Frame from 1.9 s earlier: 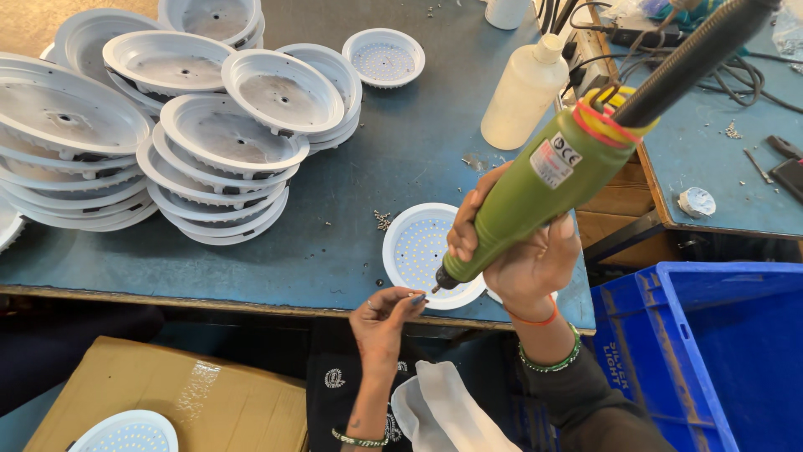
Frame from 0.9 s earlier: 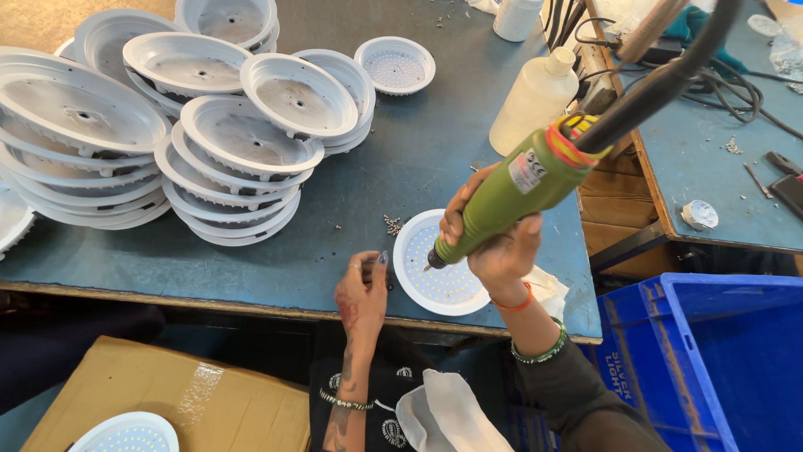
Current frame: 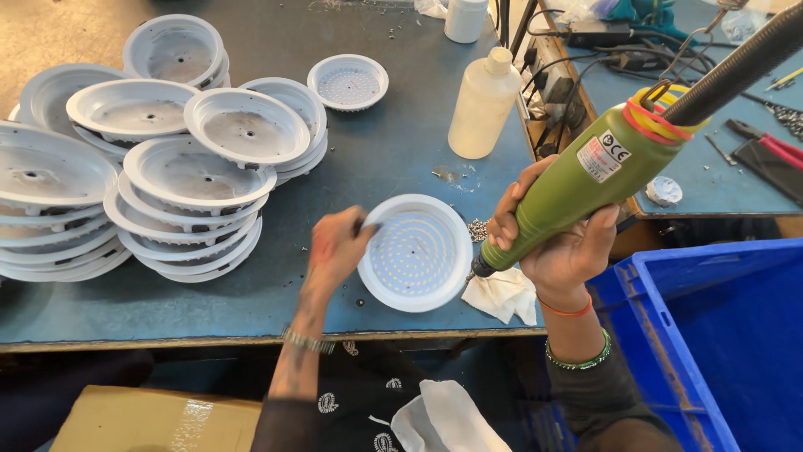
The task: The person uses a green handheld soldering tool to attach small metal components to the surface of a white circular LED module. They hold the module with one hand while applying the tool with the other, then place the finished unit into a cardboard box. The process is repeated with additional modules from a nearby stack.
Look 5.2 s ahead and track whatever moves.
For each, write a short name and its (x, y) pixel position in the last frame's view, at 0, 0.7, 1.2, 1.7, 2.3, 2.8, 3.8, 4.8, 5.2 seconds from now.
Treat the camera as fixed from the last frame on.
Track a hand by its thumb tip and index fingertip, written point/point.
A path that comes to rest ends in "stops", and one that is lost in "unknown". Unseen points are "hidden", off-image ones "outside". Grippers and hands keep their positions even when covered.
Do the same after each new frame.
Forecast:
green electric screwdriver: (580, 182) (530, 191) (520, 198) (512, 203) (519, 203) (511, 206) (565, 175) (559, 193) (556, 177)
white round LED module: (414, 252) (404, 263) (404, 269) (402, 270) (403, 269) (399, 271) (393, 265) (383, 228) (366, 123)
left hand: (376, 227)/(366, 228) (416, 305)/(393, 280) (441, 327)/(421, 268) (440, 324)/(420, 269) (433, 325)/(422, 273) (433, 329)/(422, 273) (347, 269)/(342, 257) (340, 234)/(340, 253) (340, 151)/(338, 154)
right hand: (629, 212)/(525, 195) (561, 223)/(490, 198) (540, 224)/(481, 199) (532, 227)/(475, 206) (531, 225)/(475, 209) (520, 224)/(468, 212) (586, 201)/(506, 188) (592, 217)/(510, 206) (585, 194)/(516, 184)

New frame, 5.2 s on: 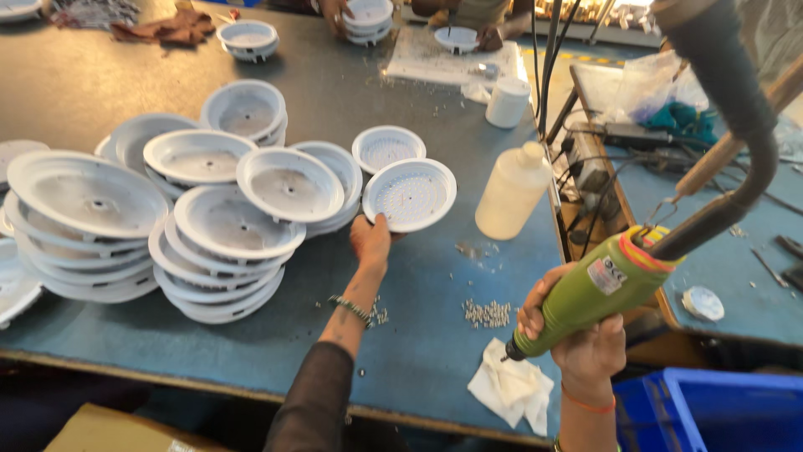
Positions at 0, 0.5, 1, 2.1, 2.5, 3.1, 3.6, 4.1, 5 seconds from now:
green electric screwdriver: (592, 291) (577, 226) (566, 252) (539, 326) (578, 309) (504, 213) stops
white round LED module: (409, 196) (392, 141) (401, 144) stops
white round LED module: outside outside outside outside (339, 387) (434, 346) (430, 351) (428, 361) (428, 359)
left hand: (381, 214)/(379, 215) (386, 156)/(374, 163) (416, 256)/(422, 252) outside (299, 411)/(312, 411) (404, 354)/(399, 375) (395, 344)/(397, 327) (394, 350)/(390, 324) (392, 351)/(389, 326)
right hand: (622, 323)/(549, 288) (602, 266)/(546, 243) (593, 288)/(541, 262) (574, 283)/(558, 292) (651, 335)/(612, 275) (568, 325)/(589, 299) (452, 348)/(451, 326) (430, 404)/(419, 347) (418, 394)/(424, 343)

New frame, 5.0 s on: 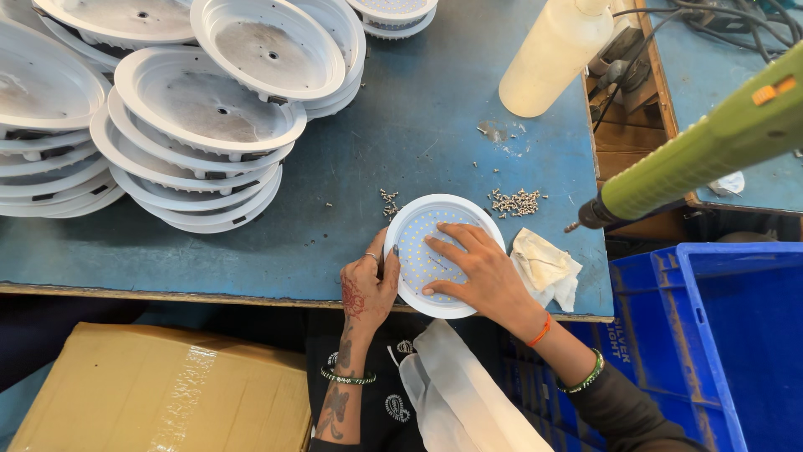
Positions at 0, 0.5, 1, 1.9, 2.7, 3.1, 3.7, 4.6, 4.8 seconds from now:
left hand: (393, 252)/(387, 227) (394, 251)/(388, 225) (396, 251)/(388, 225) (395, 253)/(388, 227) (407, 251)/(383, 237) (410, 253)/(384, 253) (408, 253)/(385, 256) (404, 246)/(382, 256) (364, 210)/(357, 206)
right hand: (426, 291)/(429, 240) (419, 286)/(434, 238) (421, 288)/(430, 239) (445, 285)/(434, 249) (488, 261)/(488, 244) (495, 270)/(481, 246) (493, 269)/(479, 245) (515, 262)/(510, 238) (570, 178)/(635, 128)

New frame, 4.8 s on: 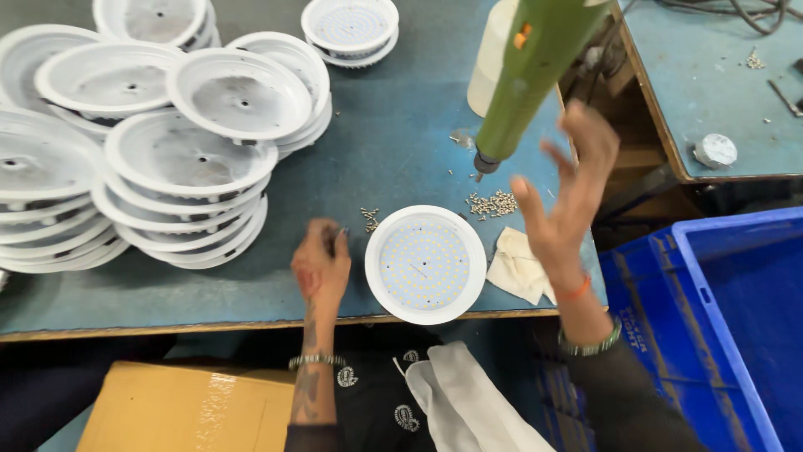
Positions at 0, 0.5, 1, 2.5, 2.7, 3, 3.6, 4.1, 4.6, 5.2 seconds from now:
green electric screwdriver: (542, 44) (520, 24) (589, 107) (553, 157) (538, 130) (584, 134) (533, 184) (515, 192) (513, 211) (563, 182)
left hand: (345, 231)/(339, 228) (350, 198)/(347, 196) (348, 229)/(352, 222) (431, 252)/(436, 280) (433, 248)/(449, 277) (451, 295)/(432, 253) (455, 316)/(434, 258) (454, 315)/(432, 258) (450, 307)/(432, 259) (378, 249)/(380, 225)
right hand: (512, 179)/(564, 124) (460, 110)/(494, 33) (549, 141)/(589, 62) (549, 205)/(507, 145) (544, 183)/(504, 123) (587, 186)/(523, 136) (547, 221)/(498, 175) (522, 228)/(483, 185) (514, 248)/(479, 203) (573, 221)/(522, 174)

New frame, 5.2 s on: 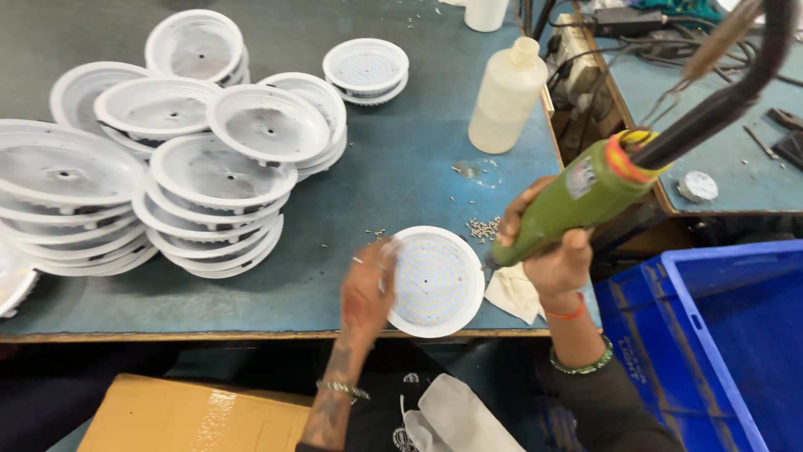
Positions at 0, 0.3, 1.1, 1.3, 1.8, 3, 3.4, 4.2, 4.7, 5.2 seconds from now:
green electric screwdriver: (567, 207) (560, 205) (551, 204) (548, 221) (537, 228) (550, 218) (495, 182) (477, 187) (469, 187) (535, 203)
left hand: (393, 266)/(396, 244) (364, 232)/(363, 228) (413, 288)/(417, 281) (439, 304)/(427, 305) (442, 308)/(428, 306) (451, 309)/(416, 280) (455, 316)/(424, 275) (437, 311)/(427, 275) (438, 312)/(429, 276) (391, 291)/(399, 267)
right hand: (576, 240)/(530, 199) (572, 237)/(524, 195) (582, 245)/(502, 207) (582, 264)/(495, 217) (564, 270)/(488, 223) (568, 265)/(503, 215) (503, 214)/(469, 177) (484, 217)/(450, 180) (474, 217)/(443, 180) (555, 240)/(491, 205)

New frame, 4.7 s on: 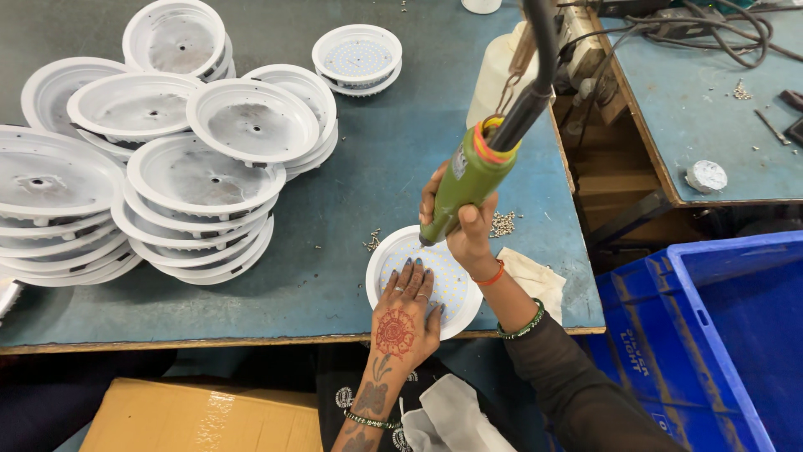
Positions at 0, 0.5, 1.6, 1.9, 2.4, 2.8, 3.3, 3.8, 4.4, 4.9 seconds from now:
green electric screwdriver: (465, 182) (532, 200) (492, 269) (490, 280) (491, 282) (481, 294) (551, 247) (545, 248) (493, 240) (493, 226)
white round LED module: (424, 281) (421, 281) (419, 282) (418, 285) (417, 287) (415, 288) (413, 293) stops
left hand: (436, 308)/(427, 271) (389, 287)/(396, 263) (411, 282)/(383, 276) (411, 281)/(384, 276) (411, 281)/(382, 275) (410, 280)/(386, 273) (352, 249)/(350, 240) (355, 242)/(354, 239) (398, 310)/(380, 300) (391, 312)/(360, 278)
right hand: (471, 213)/(439, 175) (553, 238)/(487, 201) (503, 307)/(454, 266) (498, 322)/(452, 274) (500, 323)/(454, 274) (488, 335)/(446, 286) (567, 289)/(506, 242) (566, 292)/(500, 243) (517, 281)/(445, 237) (512, 275)/(445, 227)

